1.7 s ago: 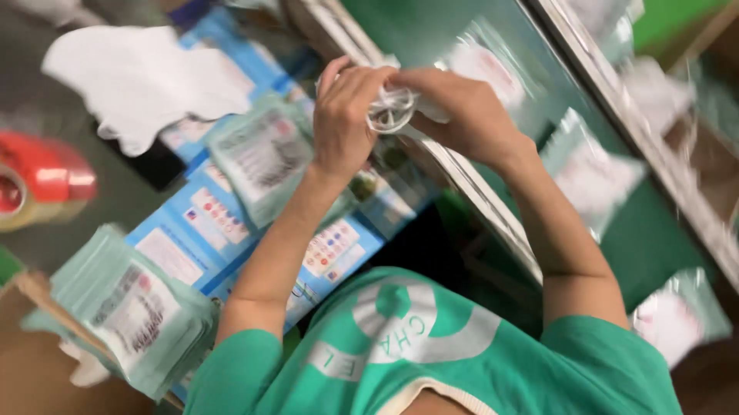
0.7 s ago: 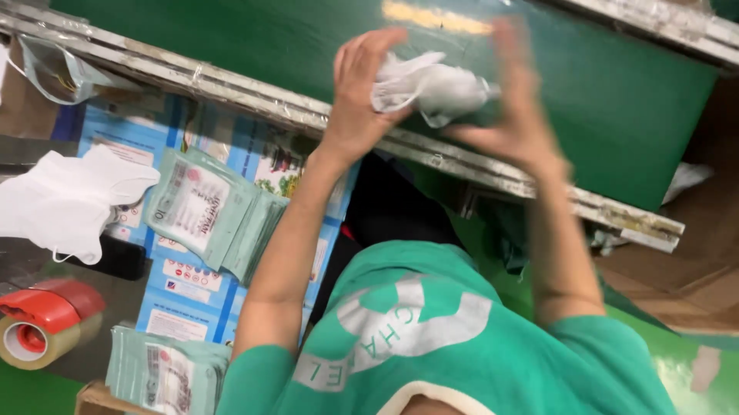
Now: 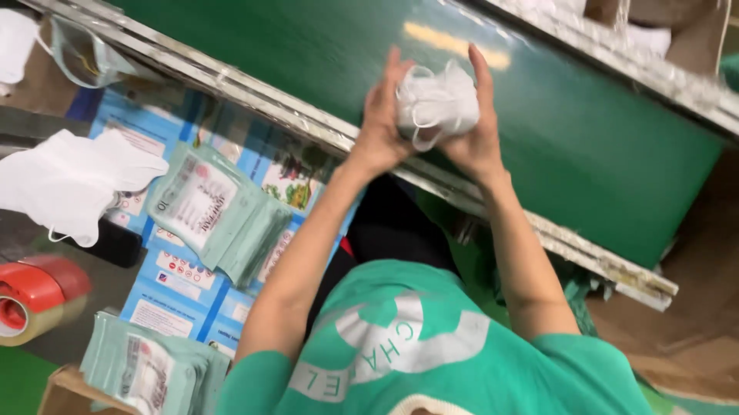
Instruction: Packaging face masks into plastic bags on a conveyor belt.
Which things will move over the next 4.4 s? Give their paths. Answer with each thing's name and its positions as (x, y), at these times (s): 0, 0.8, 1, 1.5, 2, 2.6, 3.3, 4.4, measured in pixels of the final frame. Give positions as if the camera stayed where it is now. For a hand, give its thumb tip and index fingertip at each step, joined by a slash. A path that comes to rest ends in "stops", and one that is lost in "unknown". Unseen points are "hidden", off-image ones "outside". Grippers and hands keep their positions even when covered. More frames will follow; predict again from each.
stack of white face masks: (438, 101) (341, 127) (264, 208) (282, 199) (277, 179) hidden hidden hidden
green and clear plastic mask bag: (211, 210) (241, 174) (226, 176) (231, 156) (201, 141) (268, 125) (353, 202) (345, 229)
left hand: (436, 129)/(386, 40) (245, 216)/(244, 212) (243, 215)/(238, 203) (248, 204)/(239, 213) (270, 188)/(268, 176) (372, 207)/(371, 197) (280, 199)/(278, 204) unknown
right hand: (419, 115)/(474, 41) (356, 114)/(352, 107) (272, 201)/(268, 189) (284, 187)/(294, 174) (291, 163)/(308, 125) (353, 150)/(345, 127) (384, 148)/(385, 150) (215, 182)/(193, 160)

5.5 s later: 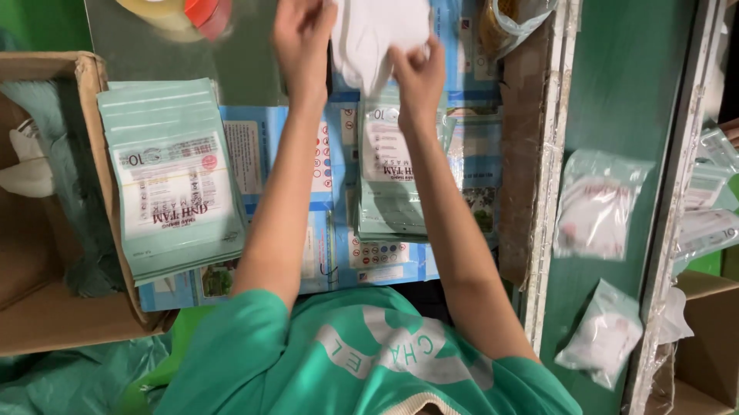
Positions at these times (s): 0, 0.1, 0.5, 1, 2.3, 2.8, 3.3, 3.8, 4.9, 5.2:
stack of white face masks: (379, 35) (376, 20) (370, 16) (423, 61) (450, 117) (443, 147) (432, 147) (439, 161) (363, 137) (359, 139)
left hand: (333, 9)/(323, 9) outside (341, 12)/outside (375, 112)/(378, 45) (451, 160)/(446, 133) (439, 183)/(438, 116) (411, 147)/(436, 137) (416, 155)/(443, 151) (337, 142)/(347, 132) (337, 138)/(345, 131)
right hand: (393, 49)/(410, 38) (394, 19)/(422, 5) (371, 18)/outside (437, 80)/(450, 55) (488, 156)/(544, 122) (456, 181)/(484, 122) (570, 190)/(564, 164) (506, 213)/(523, 199) (393, 32)/outside (406, 18)/(413, 21)

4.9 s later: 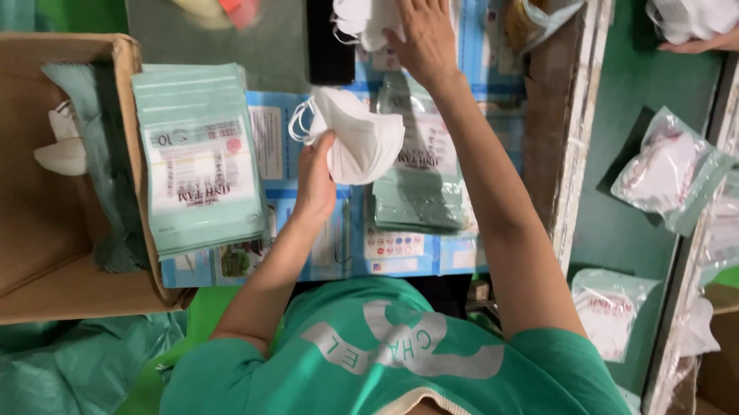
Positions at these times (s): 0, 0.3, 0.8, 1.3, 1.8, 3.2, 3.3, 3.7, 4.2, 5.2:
stack of white face masks: (358, 136) (352, 135) (420, 118) (453, 161) (591, 167) (564, 233) (589, 212) (615, 172) hidden hidden
green and clear plastic mask bag: (418, 152) (418, 152) (418, 152) (418, 152) (460, 159) (570, 156) (575, 153) (595, 158) (588, 287) (647, 396)
left hand: (328, 136)/(340, 127) (329, 132)/(338, 126) (403, 133)/(398, 96) (439, 173)/(447, 115) (460, 187)/(463, 177) (544, 220)/(540, 180) (560, 224)/(556, 193) (552, 252)/(557, 234) (605, 301)/(639, 304) (657, 373)/(683, 359)
right hand: (385, 29)/outside (400, 19)/(407, 21) (467, 120)/(462, 122) (442, 185)/(501, 122) (599, 178)/(606, 155) (572, 229)/(616, 214) (607, 230)/(654, 225) (602, 238)/(589, 220) (617, 312)/(656, 315) outside

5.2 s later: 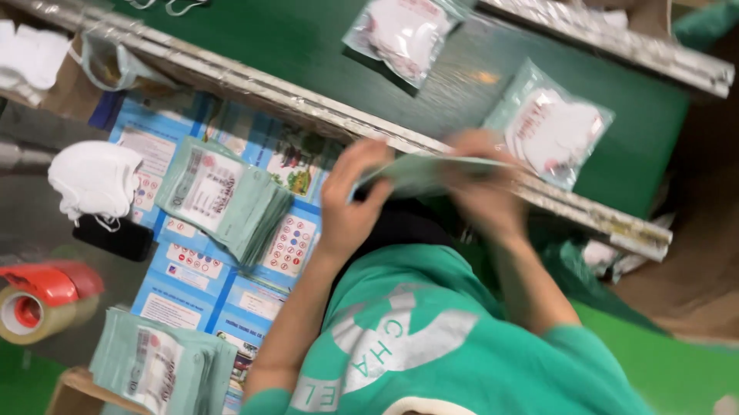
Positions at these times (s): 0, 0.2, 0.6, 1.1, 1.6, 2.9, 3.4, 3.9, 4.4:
green and clear plastic mask bag: (436, 175) (633, 134) hidden hidden hidden hidden hidden hidden hidden
packed bag of white masks: (404, 32) (420, 30) (579, 118) stops
stack of white face masks: outside outside outside (106, 47) (286, 4) (337, 58) (321, 108) (275, 148) (183, 279)
green and clear plastic mask bag: (219, 198) (219, 198) (219, 198) (219, 198) (219, 198) (219, 198) (219, 198) (228, 219) (223, 219)
left hand: (382, 173)/(373, 148) (410, 61)/(379, 13) (420, 190)/(420, 153) (252, 76)/(207, 44) (381, 116)/(326, 42) (391, 124)/(344, 60) (371, 118)/(330, 70) (266, 229)/(260, 223) (248, 229)/(242, 226)
right hand: (453, 158)/(456, 161) (567, 138)/(578, 117) (330, 59)/(263, 29) (271, 69)/(236, 40) (358, 110)/(378, 2) (367, 110)/(427, 17) (395, 99)/(397, 61) (370, 95)/(369, 77) (282, 208)/(282, 205)

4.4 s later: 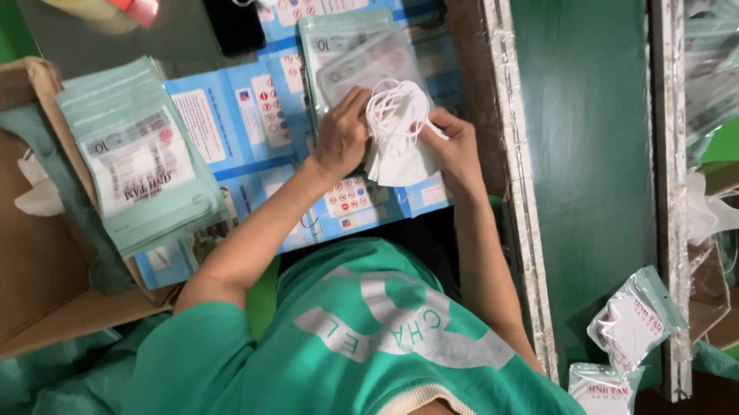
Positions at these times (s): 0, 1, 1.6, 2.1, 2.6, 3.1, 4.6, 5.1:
stack of white face masks: (400, 133) (461, 52) hidden hidden hidden hidden hidden hidden
green and clear plastic mask bag: (369, 78) (442, 45) (493, 151) (503, 183) (671, 253) (670, 318) stops
stack of white face masks: hidden hidden outside outside outside outside (698, 160) (431, 128)
green and clear plastic mask bag: hidden (409, 97) (409, 97) (409, 97) (409, 97) (409, 97) (378, 73) (381, 66)
left hand: (369, 108)/(370, 101) (450, 129)/(455, 113) (469, 158)/(475, 144) (499, 166)/(501, 153) (538, 181)/(559, 144) (517, 145)/(531, 129) (403, 101)/(403, 103) (390, 116)/(394, 121)
right hand: (415, 128)/(414, 125) (478, 112)/(468, 104) (528, 167)/(559, 149) (559, 170)/(563, 164) (690, 277)/(704, 284) outside (651, 157)/(643, 148) (447, 115)/(438, 111)

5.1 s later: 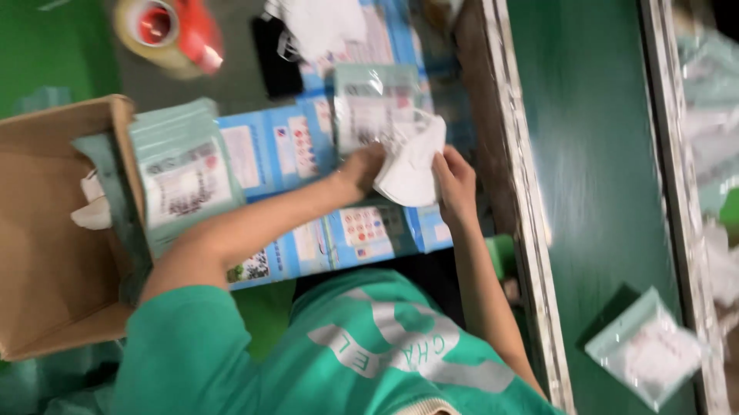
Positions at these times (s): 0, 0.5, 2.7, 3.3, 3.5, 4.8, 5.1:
stack of white face masks: (412, 159) (396, 197) (452, 271) hidden hidden hidden hidden
green and clear plastic mask bag: (375, 115) (374, 137) (513, 229) (540, 229) (609, 238) (541, 258) (541, 258)
white face mask: (323, 23) (323, 23) (323, 23) (323, 23) (323, 23) (282, 22) outside
left hand: (384, 159)/(388, 163) (415, 164)/(415, 157) (487, 203)/(485, 190) (508, 219)/(509, 207) (450, 155)/(446, 125) (318, 151)/(314, 133) (303, 139)/(291, 117)
right hand: (433, 155)/(425, 153) (450, 173)/(454, 161) (582, 246)/(581, 235) (555, 228)/(560, 225) (610, 244)/(620, 242) (325, 50)/(319, 24) (360, 21)/(359, 9)

